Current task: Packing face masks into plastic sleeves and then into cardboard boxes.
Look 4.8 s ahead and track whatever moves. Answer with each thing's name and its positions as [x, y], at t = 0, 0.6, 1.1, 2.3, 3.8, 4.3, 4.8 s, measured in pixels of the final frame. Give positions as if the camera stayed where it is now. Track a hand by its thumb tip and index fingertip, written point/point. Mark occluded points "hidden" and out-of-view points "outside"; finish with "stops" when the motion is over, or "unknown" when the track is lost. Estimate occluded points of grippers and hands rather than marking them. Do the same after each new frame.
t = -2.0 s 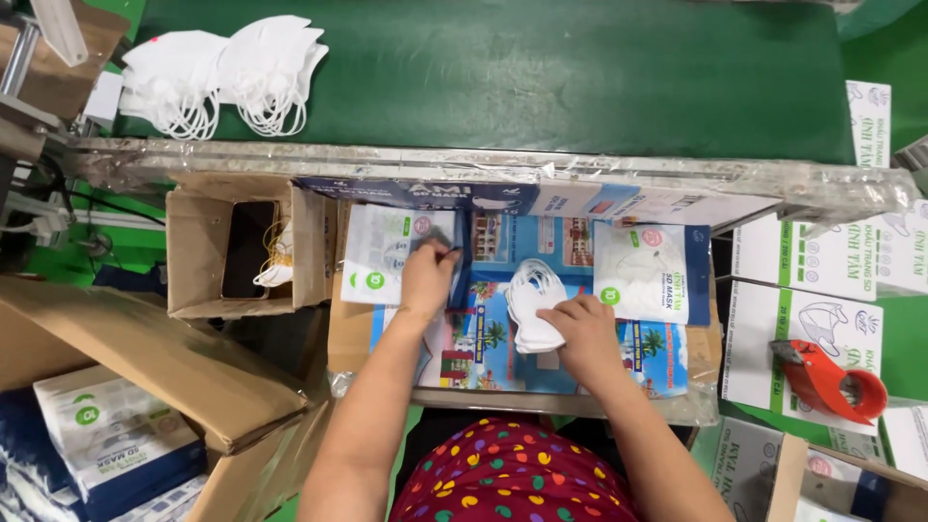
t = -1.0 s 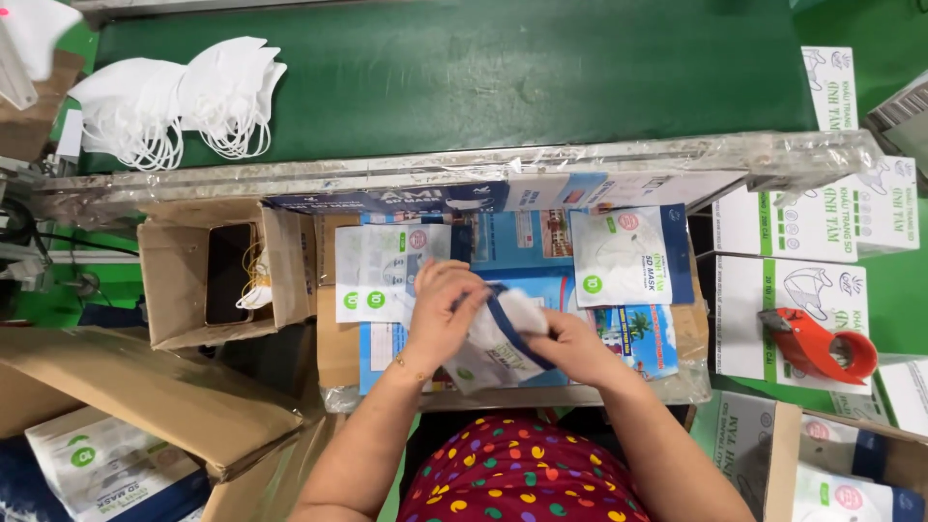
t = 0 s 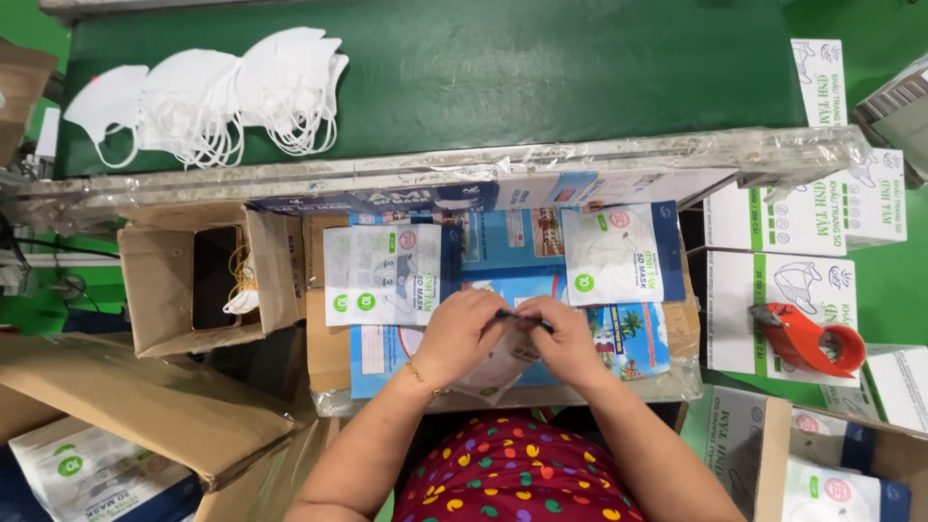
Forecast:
stack of white face masks: [291, 87] [298, 88] [444, 153] [503, 309] [494, 317] [516, 308] hidden
white and navy plastic mask sleeve: [497, 357] [615, 256] [611, 251] [607, 258] stops
white and navy plastic mask sleeve: [403, 274] [403, 274] [403, 274] [403, 274] [437, 274] [467, 334] [482, 332]
left hand: [506, 327]/[503, 317] [375, 135]/[321, 66] [418, 200]/[422, 177] [482, 332]/[493, 272] [479, 305]/[470, 299] [481, 295]/[477, 280] [480, 296]/[482, 298]
right hand: [525, 329]/[518, 314] [613, 294]/[640, 254] [552, 304]/[588, 244] [502, 339]/[526, 286] [509, 324]/[514, 298] [503, 340]/[503, 325] [514, 351]/[508, 337]

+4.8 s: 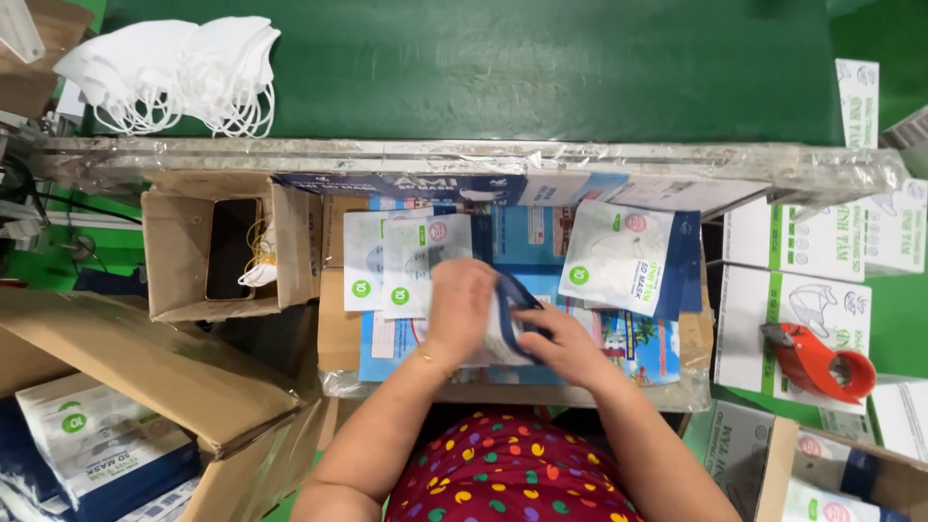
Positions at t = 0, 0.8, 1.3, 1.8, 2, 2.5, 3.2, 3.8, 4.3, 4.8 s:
stack of white face masks: [228, 73] [228, 73] [228, 73] [296, 36] [352, 47] [501, 316] [615, 401] [492, 338] [527, 303] hidden
white and navy plastic mask sleeve: [500, 319] [639, 263] stops
white and navy plastic mask sleeve: [432, 258] [432, 258] [408, 278] [399, 265] [399, 265] [399, 265] [404, 273] [402, 260] [458, 297] [494, 353]
left hand: [498, 287]/[500, 289] [496, 288]/[494, 265] [451, 286]/[440, 253] [311, 78]/[293, 49] [370, 108]/[367, 79] [487, 328]/[472, 257] [456, 285]/[450, 265] [452, 263]/[444, 264] [509, 313]/[500, 316] [513, 311]/[511, 309]
right hand: [528, 345]/[522, 332] [682, 276]/[699, 265] [586, 293]/[613, 255] [495, 337]/[494, 310] [507, 335]/[504, 307] [517, 339]/[539, 285] [556, 347]/[548, 334] [516, 343]/[512, 323] [521, 324]/[523, 316] [526, 359]/[520, 349]

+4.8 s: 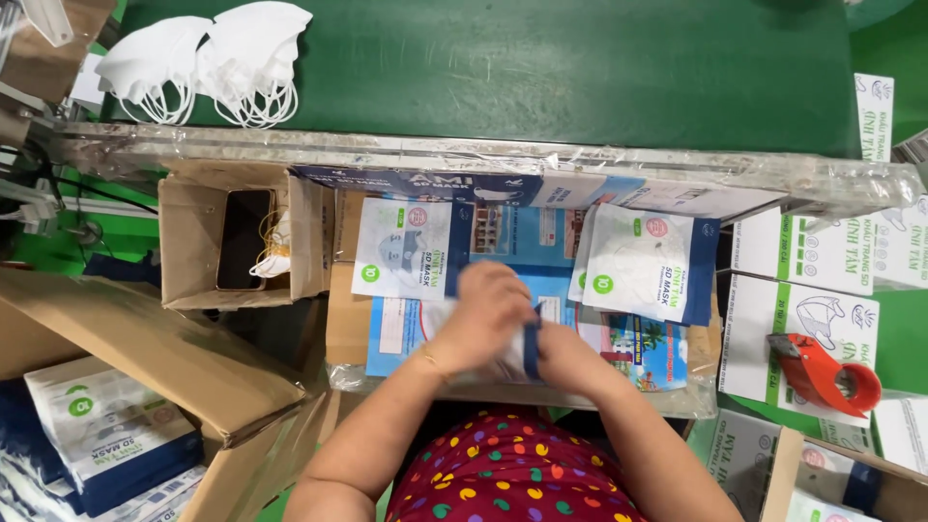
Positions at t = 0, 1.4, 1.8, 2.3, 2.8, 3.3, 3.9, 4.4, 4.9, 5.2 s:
stack of white face masks: [254, 58] [254, 58] [203, 26] [387, 94] [506, 302] [517, 313] [504, 316] [559, 301] [544, 308] hidden
white and navy plastic mask sleeve: [500, 345] [671, 272] stops
white and navy plastic mask sleeve: [412, 249] [412, 249] [412, 249] [412, 249] [412, 249] [412, 249] [408, 251] [478, 285] [506, 345] [501, 316]
left hand: [520, 303]/[518, 301] [469, 275]/[470, 256] [291, 76]/[221, 7] [392, 158]/[394, 134] [494, 330]/[490, 252] [501, 336]/[527, 278] [457, 254]/[448, 242] [504, 316]/[496, 314] [514, 288]/[514, 281] [520, 290]/[521, 288]
right hand: [528, 352]/[523, 342] [615, 281]/[648, 245] [497, 342]/[494, 316] [517, 313]/[516, 278] [517, 325]/[543, 276] [514, 332]/[518, 298] [536, 334]/[523, 308] [538, 310]/[545, 295] [544, 339]/[542, 317] [545, 343]/[546, 332]

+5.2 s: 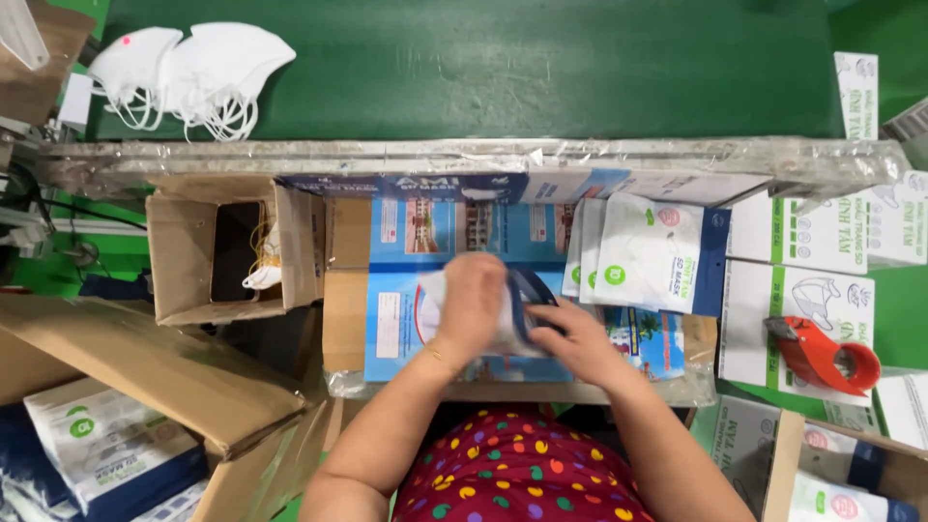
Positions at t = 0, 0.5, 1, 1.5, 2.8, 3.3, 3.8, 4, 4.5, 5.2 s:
white and navy plastic mask sleeve: [493, 312] [548, 354] [611, 307] [625, 272] outside outside outside outside outside hidden
white and green cardboard box: [821, 467] [821, 467] [821, 467] [821, 467] outside outside outside outside outside outside
left hand: [510, 288]/[510, 287] [549, 326]/[552, 312] [582, 288]/[578, 267] [575, 281]/[554, 239] [723, 496]/[751, 481] [746, 486]/[797, 486] [771, 505]/[797, 506] [785, 507]/[789, 504] [785, 500]/[831, 483] outside/[799, 518]
right hand: [537, 341]/[537, 330] [566, 340]/[561, 326] [646, 312]/[646, 312] [638, 297]/[709, 256] [760, 512]/[804, 483] outside outside outside outside outside

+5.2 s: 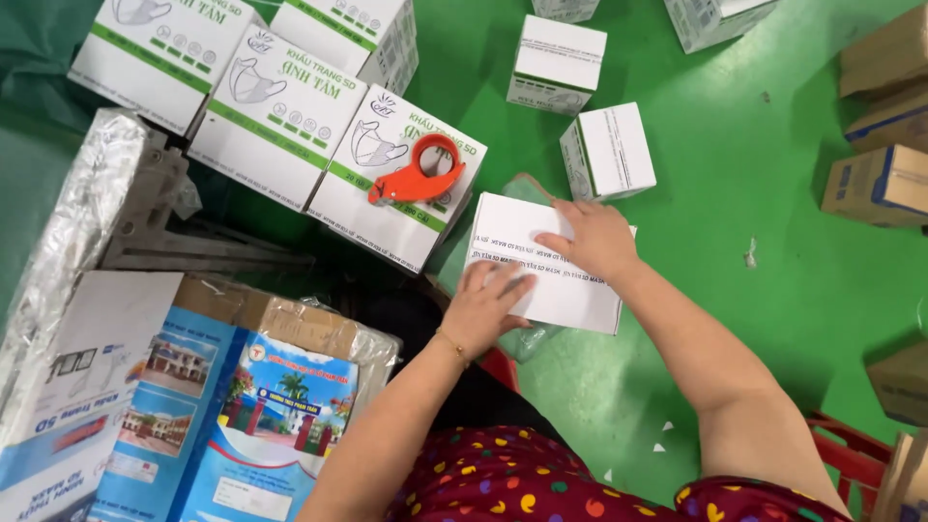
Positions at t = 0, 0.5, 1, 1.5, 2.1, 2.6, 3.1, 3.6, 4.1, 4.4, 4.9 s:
white and green cardboard box: [548, 267] [544, 269] [554, 265] [545, 268] [542, 280] [542, 280] [547, 283] [544, 274] [540, 274] [532, 289] [532, 274]
orange tape dispenser: [419, 173] [419, 173] [402, 177] [567, 251] [558, 279] [601, 292] [599, 290] [676, 315] [653, 260] [452, 169] [404, 162]
left hand: [527, 327]/[527, 274] [523, 327]/[501, 251] [522, 333]/[501, 260] [524, 327]/[504, 255] [497, 255]/[509, 263] [430, 235]/[435, 250] [486, 278]/[460, 236] [522, 308]/[501, 246] [536, 328]/[532, 274] [528, 343]/[537, 290] [491, 311]/[461, 267]
right hand: [540, 245]/[557, 209] [560, 256]/[572, 212] [428, 197]/[394, 162] [589, 250]/[574, 235] [577, 284]/[561, 252] [612, 291]/[602, 268] [614, 290]/[607, 269] [675, 311]/[684, 301] [653, 267]/[669, 247] [479, 204]/[463, 147] [534, 210]/[567, 152]

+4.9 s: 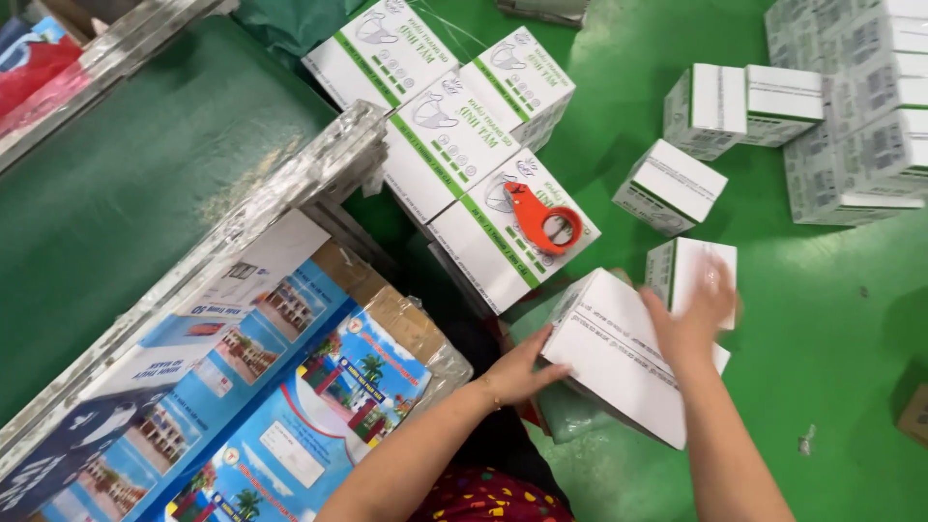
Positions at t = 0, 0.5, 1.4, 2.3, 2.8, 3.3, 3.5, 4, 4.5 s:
white and green cardboard box: [626, 355] [682, 327] outside outside outside outside outside outside hidden
white and green cardboard box: [450, 145] [450, 145] [463, 100] [545, 240] [610, 352] [598, 338] [604, 344] [615, 349] [541, 323]
left hand: [567, 374]/[548, 323] [658, 425]/[671, 365] [238, 237]/[185, 206] [238, 260]/[175, 226] [583, 438]/[640, 379] [536, 403]/[567, 377] [546, 378]/[562, 372] [506, 385]/[516, 341] outside
right hand: [638, 298]/[690, 259] [717, 411]/[683, 379] [421, 179]/[428, 167] unknown

